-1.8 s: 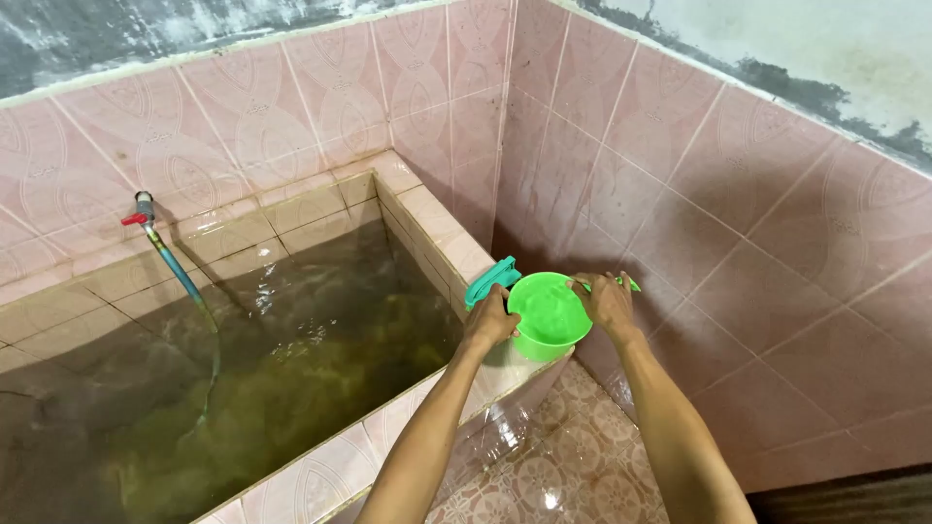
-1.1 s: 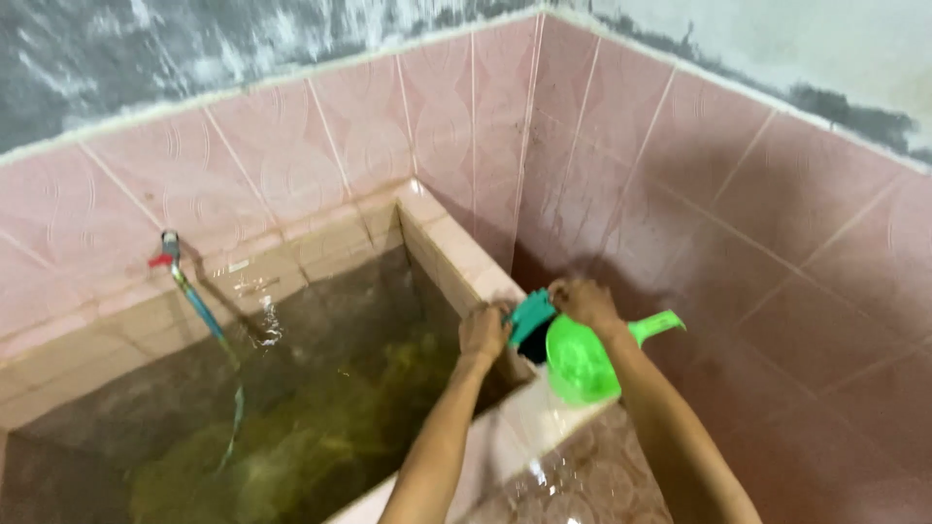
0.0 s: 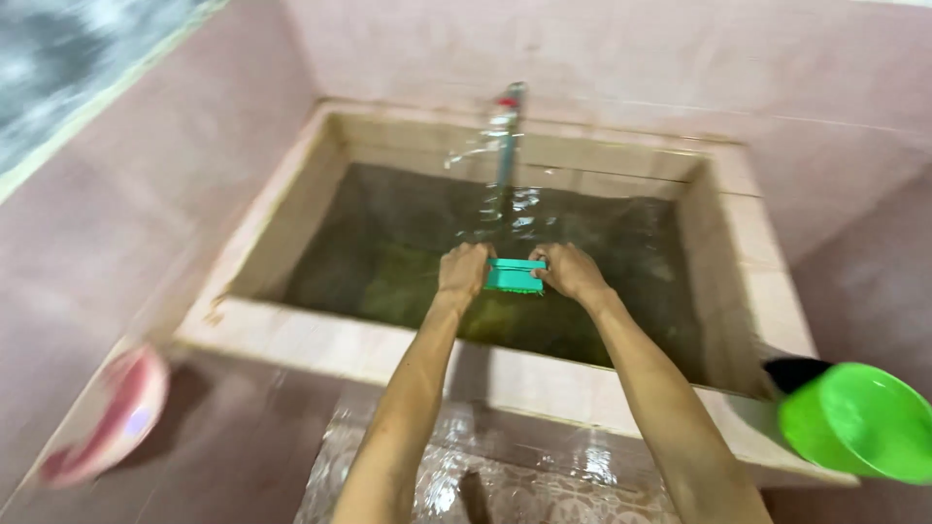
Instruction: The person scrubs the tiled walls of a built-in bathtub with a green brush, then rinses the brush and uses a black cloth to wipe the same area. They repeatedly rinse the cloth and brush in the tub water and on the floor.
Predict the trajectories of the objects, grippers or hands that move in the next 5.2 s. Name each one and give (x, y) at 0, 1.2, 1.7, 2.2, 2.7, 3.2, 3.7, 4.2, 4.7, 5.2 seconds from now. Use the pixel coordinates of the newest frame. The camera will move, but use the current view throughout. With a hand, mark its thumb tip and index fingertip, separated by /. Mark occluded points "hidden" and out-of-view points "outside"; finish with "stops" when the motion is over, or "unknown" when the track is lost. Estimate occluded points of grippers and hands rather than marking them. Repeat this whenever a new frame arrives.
green scrub brush: (515, 275) (215, 282) (228, 268) (261, 231) (290, 178) (318, 137) (315, 123) (276, 210) (271, 208) (311, 126)
left hand: (481, 265)/(486, 262) (179, 295)/(189, 281) (188, 277)/(204, 263) (230, 240)/(240, 225) (263, 181)/(272, 177) (294, 136)/(302, 131) (294, 117)/(305, 113) (246, 218)/(258, 204) (245, 213)/(253, 211) (291, 131)/(296, 129)
right hand: (536, 271)/(533, 263) (232, 279)/(230, 273) (239, 271)/(229, 258) (268, 237)/(262, 221) (297, 189)/(291, 167) (327, 147)/(322, 130) (316, 128)/(322, 121) (290, 222)/(281, 202) (285, 216)/(273, 196) (325, 130)/(317, 113)

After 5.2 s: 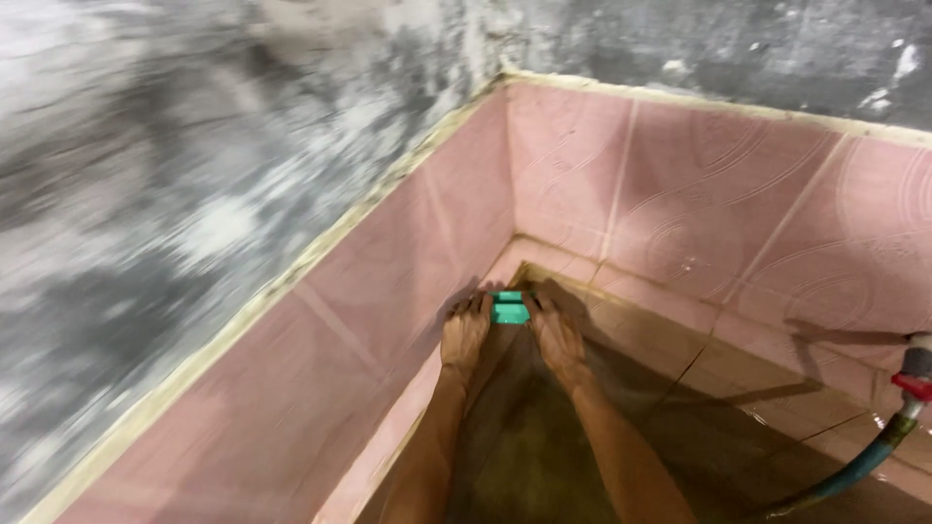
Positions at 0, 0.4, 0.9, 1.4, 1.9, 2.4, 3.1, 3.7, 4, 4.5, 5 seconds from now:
green scrub brush: (508, 307) (544, 267) (647, 318) (565, 277) (554, 276) (709, 353) (679, 345) (571, 306) (671, 363) (723, 382) (722, 371)
left hand: (478, 307)/(486, 304) (517, 264)/(530, 251) (639, 303)/(634, 294) (547, 271)/(561, 261) (530, 277)/(544, 262) (660, 348)/(685, 335) (641, 331)/(641, 333) (543, 294)/(545, 298) (643, 354)/(645, 357) (679, 373)/(686, 377) (688, 354)/(687, 364)
right hand: (529, 322)/(523, 292) (556, 286)/(557, 252) (665, 342)/(664, 311) (572, 298)/(581, 266) (566, 293)/(572, 264) (754, 380)/(731, 347) (703, 371)/(735, 365) (588, 310)/(586, 319) (702, 379)/(694, 381) (754, 409)/(742, 406) (757, 401)/(744, 397)

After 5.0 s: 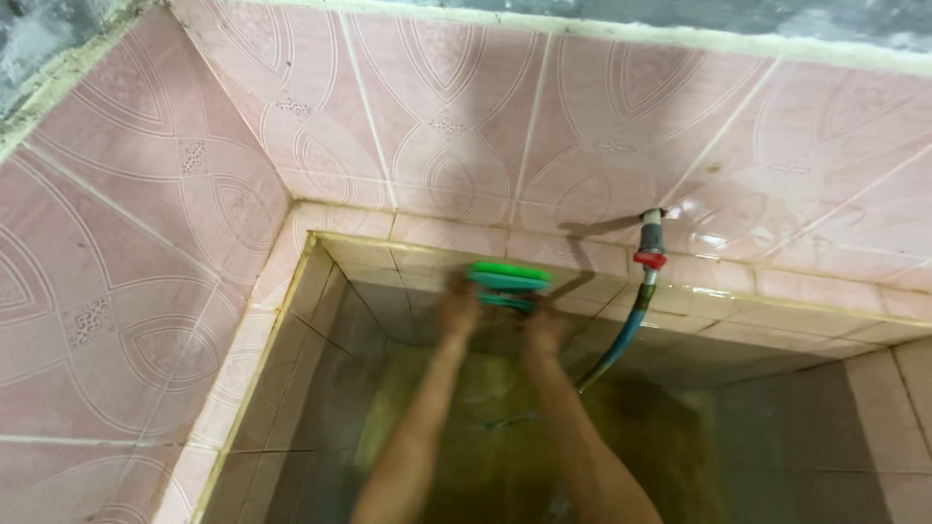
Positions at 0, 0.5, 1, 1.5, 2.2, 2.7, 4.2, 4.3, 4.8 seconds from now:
green scrub brush: (508, 284) (520, 296) (400, 294) (535, 314) (377, 266) (431, 301) (395, 279) (376, 275) (351, 266)
left hand: (475, 280)/(479, 288) (486, 294)/(492, 299) (372, 294)/(384, 298) (498, 312)/(502, 313) (344, 269)/(354, 268) (397, 299)/(413, 304) (368, 290)/(384, 293) (360, 294)/(377, 296) (364, 296)/(369, 284)
right hand: (539, 301)/(531, 300) (543, 307)/(540, 304) (426, 301)/(425, 301) (561, 332)/(551, 336) (395, 275)/(401, 278) (448, 307)/(448, 308) (414, 281)/(416, 285) (382, 274)/(389, 277) (358, 265)/(352, 256)

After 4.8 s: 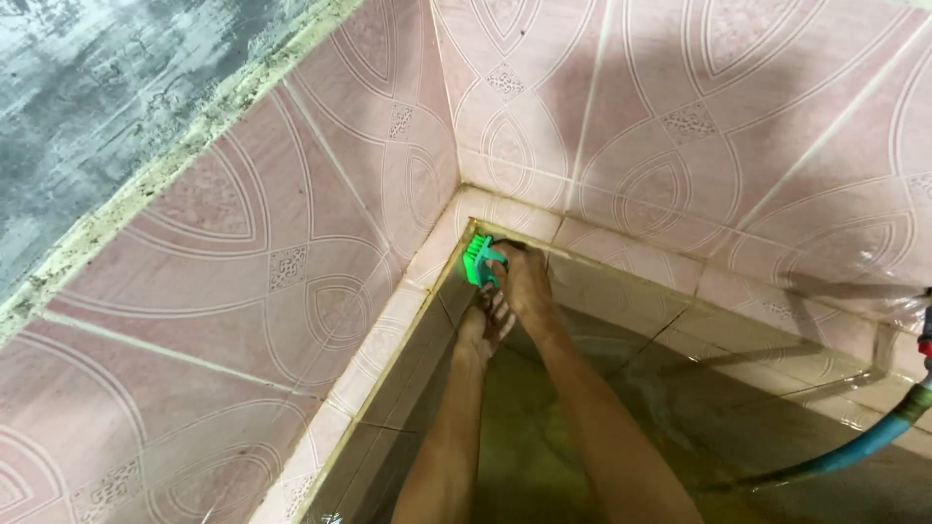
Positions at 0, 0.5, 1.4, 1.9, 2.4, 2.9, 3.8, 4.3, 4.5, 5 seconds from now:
green scrub brush: (482, 261) (476, 273) (474, 302) (389, 450) (351, 502) outside (381, 440) (464, 280) (479, 313) (694, 443)
left hand: (486, 293)/(493, 281) (477, 315)/(474, 299) (471, 334)/(471, 323) (380, 486)/(383, 473) outside outside (386, 485)/(374, 469) (464, 315)/(458, 309) (459, 332)/(457, 321) (646, 428)/(623, 414)
right hand: (492, 261)/(488, 251) (489, 260)/(487, 251) (492, 280)/(493, 290) (407, 430)/(424, 421) (375, 485)/(376, 485) outside (409, 413)/(409, 424) (486, 259)/(488, 263) (514, 307)/(515, 308) (745, 471)/(734, 466)

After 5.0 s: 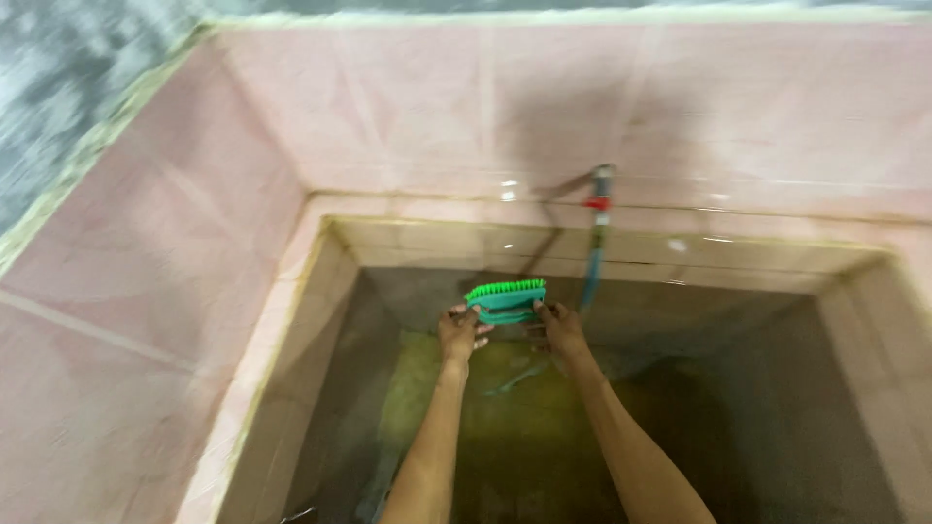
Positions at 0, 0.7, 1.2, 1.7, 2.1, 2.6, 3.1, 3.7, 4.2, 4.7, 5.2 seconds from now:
green scrub brush: (507, 301) (681, 304) (641, 254) (600, 279) (674, 294) (736, 289) (698, 301) (836, 264) (779, 295) (854, 259) (789, 301)
left hand: (476, 303)/(466, 304) (641, 301)/(636, 312) (608, 260)/(617, 261) (576, 290)/(572, 293) (649, 297)/(637, 298) (706, 290)/(696, 293) (674, 306)/(664, 308) (807, 270)/(803, 274) (767, 295)/(765, 300) (835, 265)/(829, 272) (770, 306)/(777, 315)
right hand: (531, 301)/(533, 307) (727, 315)/(722, 320) (676, 261)/(667, 268) (630, 276)/(631, 281) (710, 292)/(709, 299) (763, 294)/(762, 300) (724, 301)/(724, 308) (873, 270)/(858, 278) (803, 307)/(783, 312) (882, 269)/(870, 279) (797, 316)/(795, 315)

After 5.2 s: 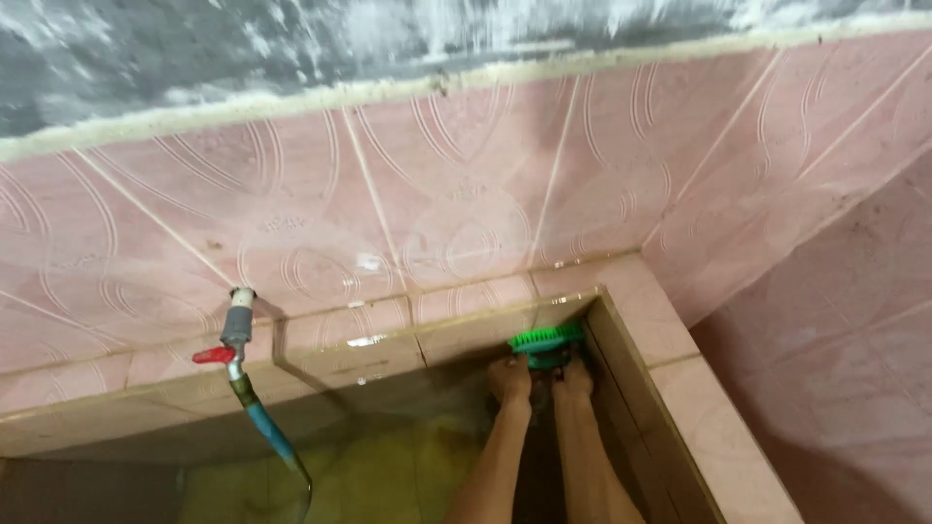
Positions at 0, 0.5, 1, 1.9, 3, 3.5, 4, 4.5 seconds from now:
green scrub brush: (546, 346) (509, 318) (324, 372) (559, 289) (300, 386) (403, 438) outside outside
left hand: (523, 363)/(529, 374) (484, 331)/(484, 335) (286, 382)/(294, 386) (545, 320)/(537, 298) (335, 436)/(305, 392) (406, 435)/(404, 403) outside outside
right hand: (562, 355)/(562, 354) (537, 317)/(535, 334) (336, 372)/(341, 373) (569, 281)/(584, 291) (319, 390)/(322, 341) (429, 433)/(409, 398) outside outside

